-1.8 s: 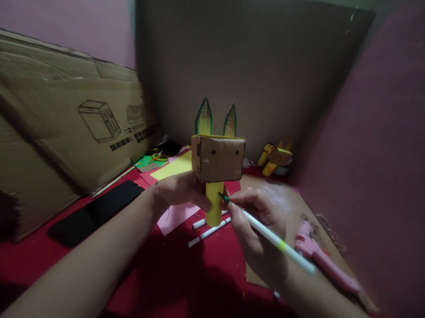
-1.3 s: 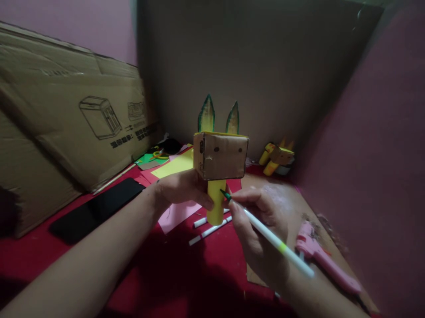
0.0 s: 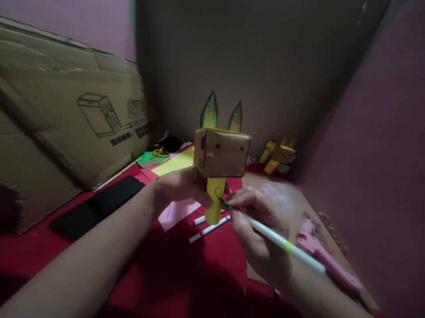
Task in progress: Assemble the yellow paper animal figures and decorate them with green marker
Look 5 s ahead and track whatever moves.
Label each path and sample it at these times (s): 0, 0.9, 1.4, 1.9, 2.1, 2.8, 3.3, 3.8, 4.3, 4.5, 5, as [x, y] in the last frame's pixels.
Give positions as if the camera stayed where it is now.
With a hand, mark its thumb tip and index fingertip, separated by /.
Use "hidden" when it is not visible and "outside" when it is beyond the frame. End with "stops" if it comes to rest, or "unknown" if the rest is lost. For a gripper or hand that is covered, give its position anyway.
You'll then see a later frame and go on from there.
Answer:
left hand: [212, 212]/[219, 198] [211, 211]/[222, 196] [212, 211]/[223, 193] [212, 213]/[229, 193] [211, 212]/[230, 192] [210, 210]/[229, 191] [212, 211]/[226, 196] [214, 210]/[229, 193] [210, 209]/[229, 190] stops
right hand: [234, 209]/[232, 212] [235, 204]/[237, 206] [237, 201]/[238, 200] [237, 206]/[237, 205] [238, 208]/[238, 208] [237, 212]/[237, 214] [232, 207]/[232, 208] [231, 207]/[231, 209] [234, 209]/[235, 213] stops

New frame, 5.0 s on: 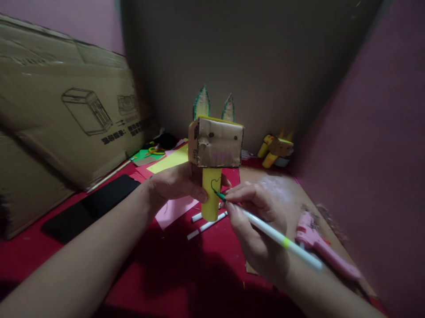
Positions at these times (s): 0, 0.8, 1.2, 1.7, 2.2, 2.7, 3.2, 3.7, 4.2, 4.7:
right hand: [230, 205]/[231, 208] [234, 204]/[235, 207] [235, 202]/[236, 203] [233, 205]/[237, 200] [230, 203]/[235, 201] [229, 202]/[234, 199] [228, 202]/[234, 203] [231, 203]/[237, 208] [230, 202]/[235, 206] [230, 202]/[237, 210]

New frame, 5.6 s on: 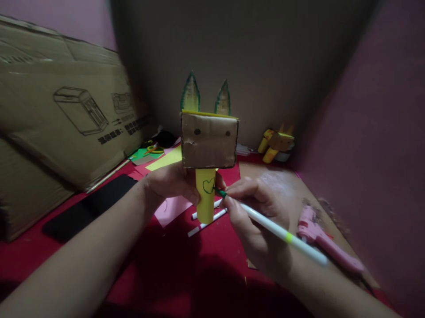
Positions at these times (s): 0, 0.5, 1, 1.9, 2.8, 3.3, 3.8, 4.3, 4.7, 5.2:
right hand: [227, 199]/[234, 207] [226, 200]/[235, 206] [229, 202]/[231, 208] [227, 203]/[232, 211] [228, 201]/[234, 208] [226, 204]/[232, 211] [225, 206]/[229, 212] [224, 205]/[226, 209] [227, 205]/[229, 212] [221, 205]/[224, 209]

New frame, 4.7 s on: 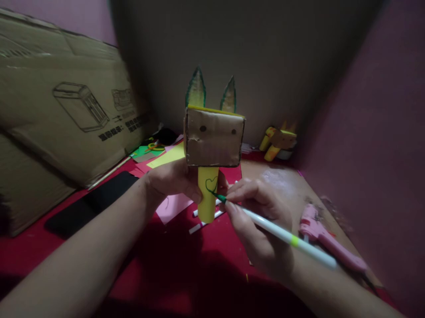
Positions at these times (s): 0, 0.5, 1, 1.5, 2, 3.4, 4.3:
right hand: [229, 203]/[232, 209] [223, 203]/[227, 207] [223, 201]/[225, 202] [222, 201]/[225, 199] [226, 202]/[228, 205] [225, 197]/[228, 197] [227, 199]/[230, 198]

